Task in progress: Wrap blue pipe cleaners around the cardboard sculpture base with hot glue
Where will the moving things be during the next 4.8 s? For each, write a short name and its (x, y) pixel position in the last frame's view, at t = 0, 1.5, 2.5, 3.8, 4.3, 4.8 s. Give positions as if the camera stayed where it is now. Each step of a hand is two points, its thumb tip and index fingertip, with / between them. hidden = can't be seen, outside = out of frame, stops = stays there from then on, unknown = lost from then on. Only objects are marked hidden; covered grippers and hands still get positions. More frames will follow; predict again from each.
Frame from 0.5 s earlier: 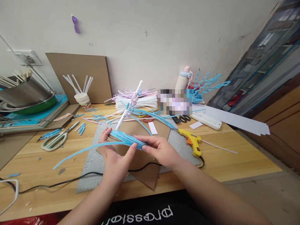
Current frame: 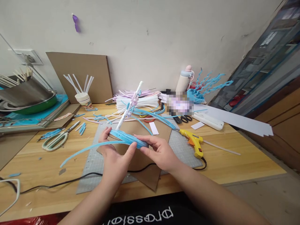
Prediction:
cardboard sculpture base with white stem: (127, 139) (120, 148) (125, 144) (125, 151) stops
long blue pipe cleaner: (96, 146) (77, 167) (85, 147) (153, 185) (142, 195) (143, 195)
left hand: (133, 143)/(111, 129) (135, 157)/(107, 138) (139, 157)/(115, 130) (136, 158)/(117, 142) (138, 160)/(117, 142) (137, 160)/(119, 143)
right hand: (140, 149)/(134, 137) (172, 153)/(167, 146) (140, 156)/(131, 146) outside (189, 146)/(193, 155) unknown

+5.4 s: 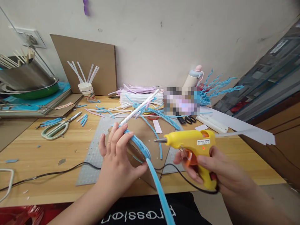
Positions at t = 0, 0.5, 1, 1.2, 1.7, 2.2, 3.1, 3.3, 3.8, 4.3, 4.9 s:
long blue pipe cleaner: (161, 193) (168, 190) (168, 190) (168, 190) (168, 189) (165, 188) (207, 172) (206, 154) (203, 110) (203, 90) (174, 79)
yellow hot glue gun: (193, 145) (184, 159) (185, 161) (185, 162) (188, 174) (187, 140) (171, 141) (164, 141) hidden hidden hidden
left hand: (143, 156)/(134, 135) (146, 156)/(139, 134) (145, 156)/(139, 134) (146, 155)/(138, 134) (145, 157)/(137, 134) (144, 156)/(136, 134) (145, 155)/(136, 132) (145, 155)/(137, 131) (145, 155)/(138, 131) (147, 155)/(139, 131) (141, 152)/(141, 137)
right hand: (198, 157)/(186, 161) (174, 168)/(177, 171) (173, 166)/(185, 173) (174, 168)/(188, 176) (177, 177)/(180, 174) (183, 141)/(190, 150) (155, 156)/(154, 161) (148, 149)/(147, 154) (136, 138)/(137, 140) (136, 135)/(137, 136) (136, 142)/(137, 140)

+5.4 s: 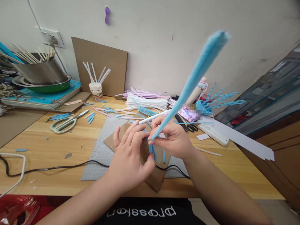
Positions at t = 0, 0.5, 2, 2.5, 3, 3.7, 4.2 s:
long blue pipe cleaner: (188, 89) (174, 187) (178, 186) (177, 187) (178, 187) stops
yellow hot glue gun: hidden hidden (212, 146) (193, 156) (191, 158) (191, 155) (195, 159)
left hand: (150, 151)/(151, 139) (147, 153)/(148, 138) (147, 156)/(150, 140) (147, 156)/(150, 140) (148, 155)/(148, 134) (148, 156)/(145, 130) (148, 155)/(145, 130)
right hand: (148, 142)/(149, 141) (163, 163)/(160, 171) (214, 163)/(201, 158) (189, 166)/(181, 161) (186, 168)/(184, 164) (184, 165)/(186, 164) (186, 167)/(194, 173)

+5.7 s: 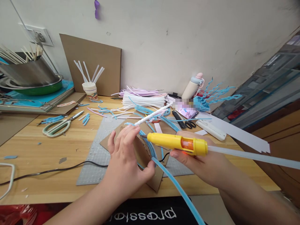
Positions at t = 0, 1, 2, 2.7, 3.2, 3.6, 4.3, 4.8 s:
long blue pipe cleaner: (180, 189) (181, 190) (177, 189) (174, 196) (171, 102) (157, 93) (138, 100) (131, 101)
yellow hot glue gun: (178, 143) (185, 167) hidden (198, 150) stops
left hand: (146, 157)/(141, 130) (145, 158)/(140, 131) (144, 156)/(138, 129) (148, 157)/(140, 128) (147, 155)/(139, 128) (148, 156)/(141, 128) (149, 156)/(146, 138) (149, 155)/(143, 137)
right hand: (169, 151)/(178, 156) (183, 159)/(185, 164) unknown

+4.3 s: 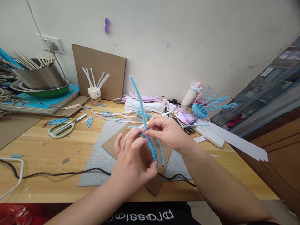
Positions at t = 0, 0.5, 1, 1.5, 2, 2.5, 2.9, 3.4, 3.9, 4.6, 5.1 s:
long blue pipe cleaner: (142, 106) (136, 107) (135, 108) (135, 109) (133, 112) stops
left hand: (150, 158)/(148, 141) (150, 158)/(145, 140) (149, 157)/(145, 134) (150, 157)/(146, 135) (150, 157)/(145, 138) stops
right hand: (143, 133)/(145, 133) (141, 132)/(143, 132) (141, 133)/(143, 132) (141, 133)/(143, 132) (144, 128)/(146, 129) (155, 151)/(152, 144) (153, 153)/(151, 143) (156, 150)/(152, 144) (153, 150)/(151, 145) (152, 147)/(152, 145) (154, 155)/(151, 145)

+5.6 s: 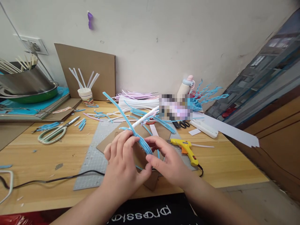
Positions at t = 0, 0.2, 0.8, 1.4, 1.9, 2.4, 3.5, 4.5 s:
cardboard sculpture base with white stem: (142, 150) (146, 154) (147, 157) (145, 156) (139, 138) (141, 141) (136, 144) (137, 146)
long blue pipe cleaner: (122, 112) (127, 112) (135, 115) (150, 116) (140, 114) (157, 133) (138, 155) (180, 173)
left hand: (144, 157)/(138, 139) (158, 174)/(145, 146) (147, 159)/(145, 143) (151, 167)/(141, 135) (152, 163)/(136, 129) (146, 155)/(141, 132) (142, 157)/(135, 134) (141, 154)/(133, 131)
right hand: (147, 155)/(143, 142) (150, 158)/(147, 144) (153, 156)/(150, 150) (166, 140)/(151, 147) (161, 124)/(145, 134) (163, 126)/(147, 139) (156, 139)/(147, 141) (169, 158)/(162, 155)

